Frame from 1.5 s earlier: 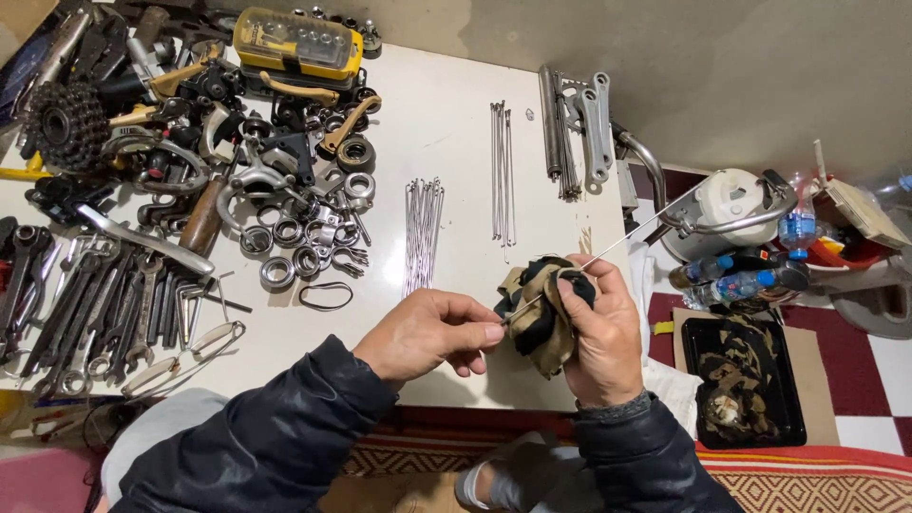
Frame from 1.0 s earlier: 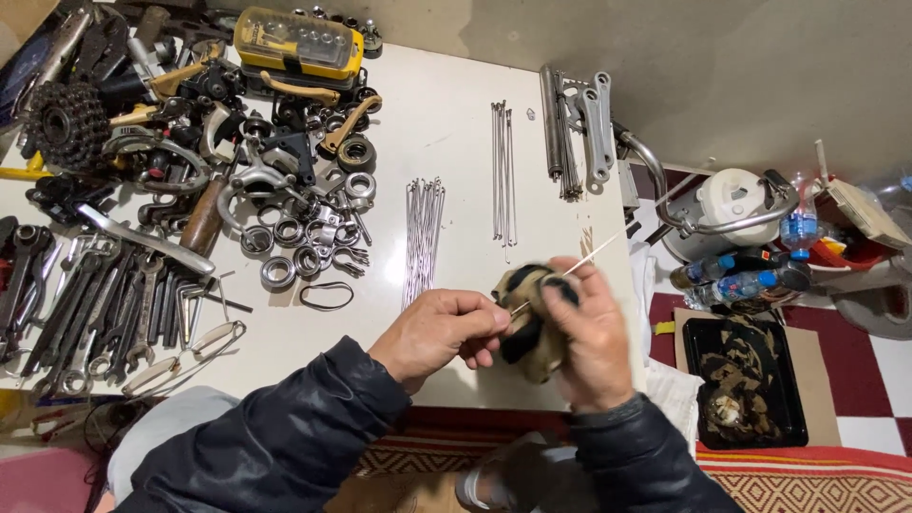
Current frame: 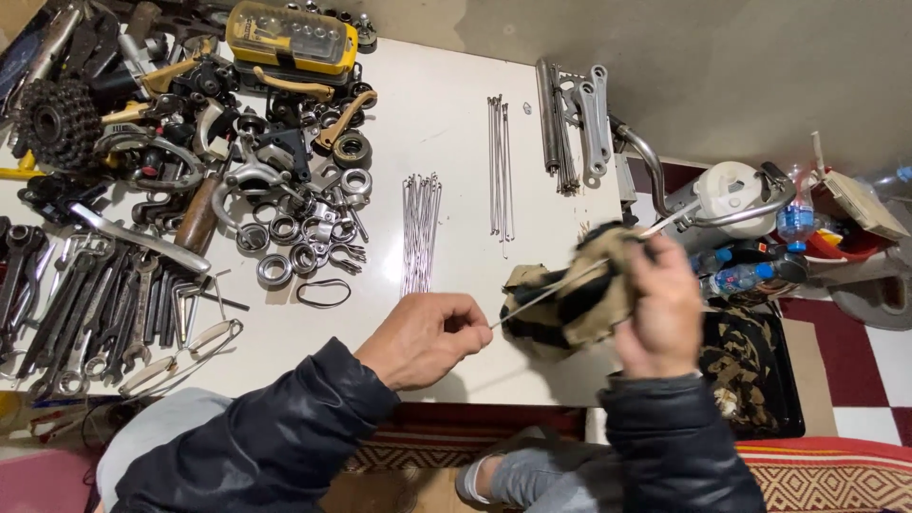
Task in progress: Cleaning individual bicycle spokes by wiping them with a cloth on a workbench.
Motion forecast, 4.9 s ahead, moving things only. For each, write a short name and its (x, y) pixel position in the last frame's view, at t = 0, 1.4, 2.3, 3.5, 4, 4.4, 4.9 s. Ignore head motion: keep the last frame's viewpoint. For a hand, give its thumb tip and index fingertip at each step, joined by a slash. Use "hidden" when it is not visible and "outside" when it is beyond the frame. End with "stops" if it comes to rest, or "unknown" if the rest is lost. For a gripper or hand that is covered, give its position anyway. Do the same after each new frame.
thin steel bicycle spoke: (587, 269) (538, 299) (532, 326) (526, 300) (526, 300) (501, 336) (488, 312)
tan and black striped cloth: (573, 294) (581, 293) (569, 303) (566, 329) (562, 319) (566, 313) (598, 305)
left hand: (480, 333)/(477, 342) (485, 332)/(492, 330) (491, 362)/(496, 362) (465, 326)/(467, 322) (469, 331)/(471, 326) (471, 362)/(475, 361) (463, 325)/(466, 324)
right hand: (625, 241)/(634, 226) (628, 250)/(649, 228) (610, 268)/(617, 249) (606, 289)/(598, 260) (600, 280)/(604, 252) (605, 281)/(612, 257) (659, 265)/(671, 240)

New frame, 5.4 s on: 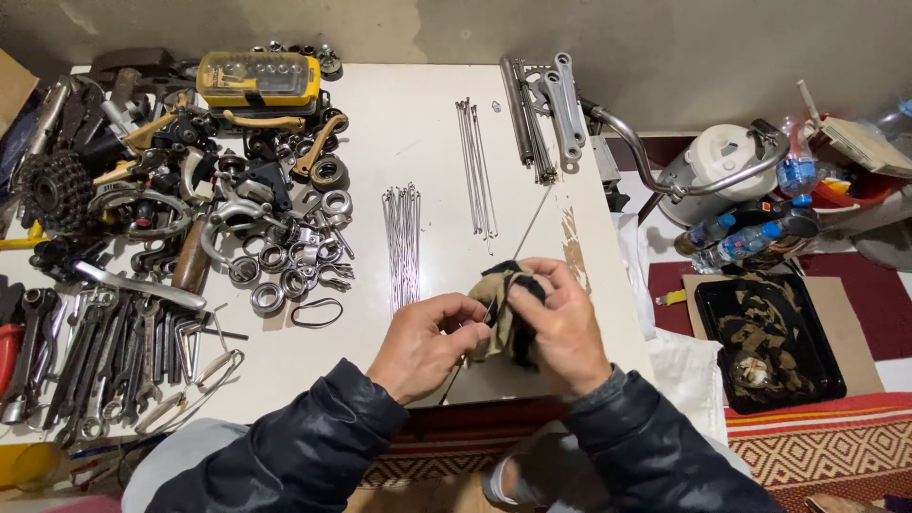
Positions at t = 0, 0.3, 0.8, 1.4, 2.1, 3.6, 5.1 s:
thin steel bicycle spoke: (494, 301) (513, 325) (500, 325) (504, 304) (490, 283) (505, 299) (529, 280)
tan and black striped cloth: (506, 311) (554, 286) (535, 297) (523, 305) (518, 315) (550, 299) (517, 297)
left hand: (486, 333)/(485, 324) (493, 358)/(498, 353) (489, 345)/(501, 343) (490, 339)/(487, 331) (483, 324)/(482, 319) (500, 331)/(498, 326) (510, 317)/(516, 311)
right hand: (511, 291)/(519, 265) (595, 239)/(612, 220) (547, 258)/(566, 228) (519, 276)/(541, 241) (551, 256)/(547, 240) (623, 248)/(619, 246) (546, 294)/(539, 277)

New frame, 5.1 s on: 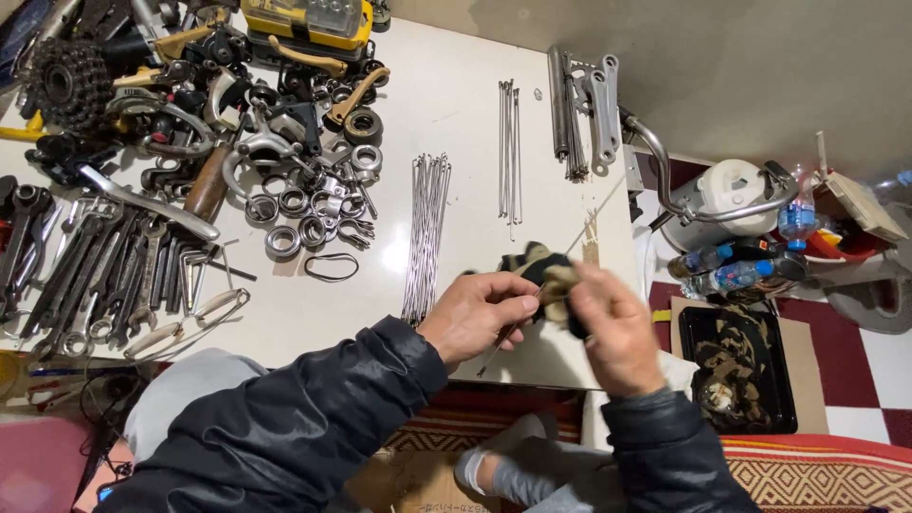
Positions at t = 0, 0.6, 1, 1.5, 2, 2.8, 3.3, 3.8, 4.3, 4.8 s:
thin steel bicycle spoke: (556, 271) (572, 311) (571, 332) (563, 320) (566, 318) (566, 340) (552, 330) (562, 346) (548, 311) (556, 328)
tan and black striped cloth: (544, 285) (593, 269) (577, 272) (584, 269) (558, 275) (582, 269) (569, 282) (582, 275) (538, 292) (574, 280)
left hand: (532, 304)/(536, 300) (537, 347)/(538, 339) (545, 359)/(551, 363) (538, 355)/(527, 355) (538, 348)/(545, 354) (553, 366)/(553, 369) (540, 368)/(527, 359) (545, 374)/(549, 374) (536, 349)/(536, 349) (534, 369)/(528, 363)
right hand: (576, 287)/(570, 269) (664, 246)/(653, 240) (658, 248)/(642, 241) (657, 245)/(646, 238) (624, 249)/(619, 249) (668, 255)/(654, 238) (635, 268)/(629, 253) (664, 256)/(656, 249) (567, 275)/(576, 288) (639, 253)/(644, 257)

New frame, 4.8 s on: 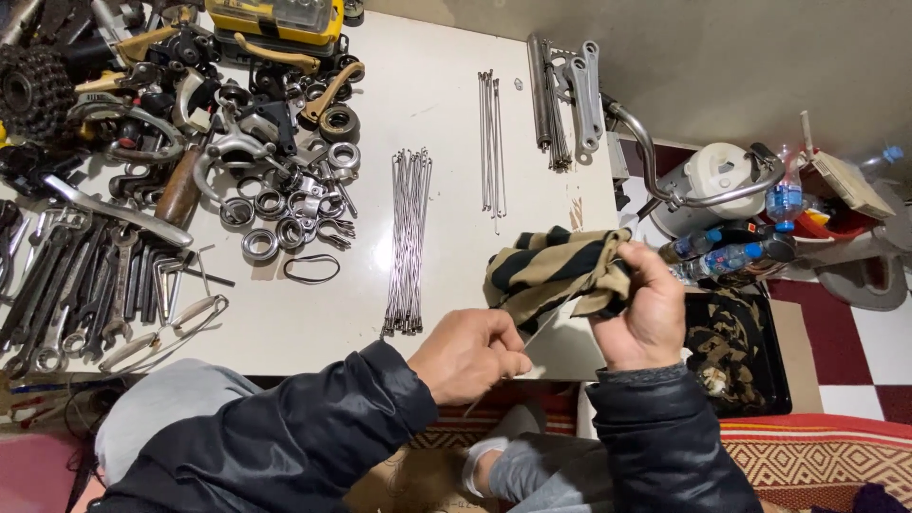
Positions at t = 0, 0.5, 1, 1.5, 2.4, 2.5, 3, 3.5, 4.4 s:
thin steel bicycle spoke: (544, 322) (541, 327) (537, 316) (549, 342) (543, 340) (548, 342) (540, 341) (542, 294) (543, 311)
tan and black striped cloth: (560, 274) (548, 277) (544, 278) (556, 272) (547, 278) (554, 273) (547, 279) (535, 278) (549, 272)
left hand: (523, 364)/(517, 358) (535, 354)/(537, 357) (519, 356)/(510, 346) (535, 373)/(540, 377) (531, 365)/(535, 371) (533, 377)/(534, 379) (530, 372)/(520, 370) (521, 326)/(526, 326) (525, 343)/(526, 342)
right hand: (625, 244)/(630, 248) (611, 250)/(612, 254) (601, 256)/(610, 261) (626, 245)/(625, 245) (607, 248)/(610, 251) (624, 243)/(627, 247) (611, 253)/(611, 254) (586, 253)/(579, 255) (609, 237)/(608, 253)

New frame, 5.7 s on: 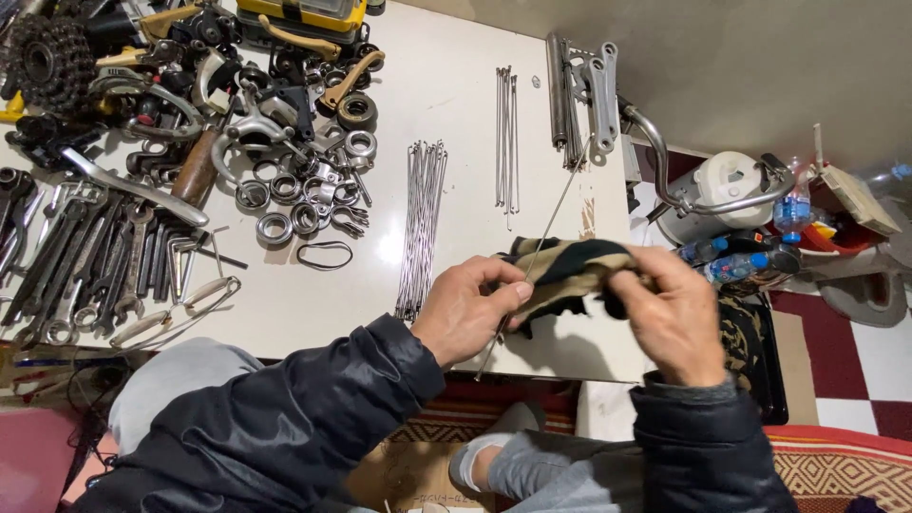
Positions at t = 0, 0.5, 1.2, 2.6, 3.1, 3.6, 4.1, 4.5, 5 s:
thin steel bicycle spoke: (534, 258) (532, 262) (538, 289) (546, 301) (529, 290) (543, 304) (547, 308) (535, 296) (544, 313)
tan and black striped cloth: (567, 278) (639, 251) (552, 278) (555, 264) (538, 284) (556, 269) (571, 257) (529, 282) (564, 263)
left hand: (522, 290)/(526, 288) (525, 287)/(529, 288) (527, 292)/(538, 294) (526, 321)/(534, 327) (520, 312)/(516, 308) (526, 325)/(523, 328) (525, 329)/(531, 334) (516, 316)/(525, 320) (527, 334)/(527, 334)
right hand: (604, 275)/(596, 255) (727, 236)/(715, 214) (553, 272)/(566, 240) (596, 252)/(613, 214) (536, 298)/(549, 251) (595, 254)/(614, 217) (644, 241)/(665, 209) (530, 303)/(546, 248) (610, 255)/(631, 212)

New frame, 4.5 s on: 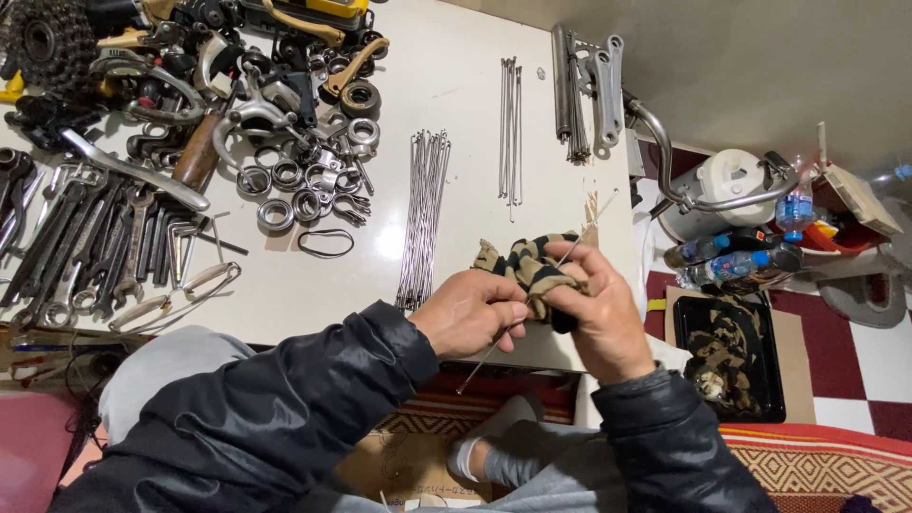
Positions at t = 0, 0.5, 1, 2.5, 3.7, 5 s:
thin steel bicycle spoke: (539, 291) (549, 308) (550, 311) (579, 327) (565, 277) (571, 285)
tan and black striped cloth: (534, 276) (569, 258) (571, 257) (531, 312) (580, 263) (586, 254)
left hand: (520, 311)/(528, 314) (531, 329)/(530, 329) (532, 334)/(534, 335) (515, 254)/(516, 258) (513, 309)/(515, 303) (521, 328)/(522, 329)
right hand: (535, 298)/(552, 243) (616, 251)/(637, 208) (635, 240)/(655, 199) (570, 315)/(560, 285) (618, 253)/(642, 227) (645, 239)/(672, 211)

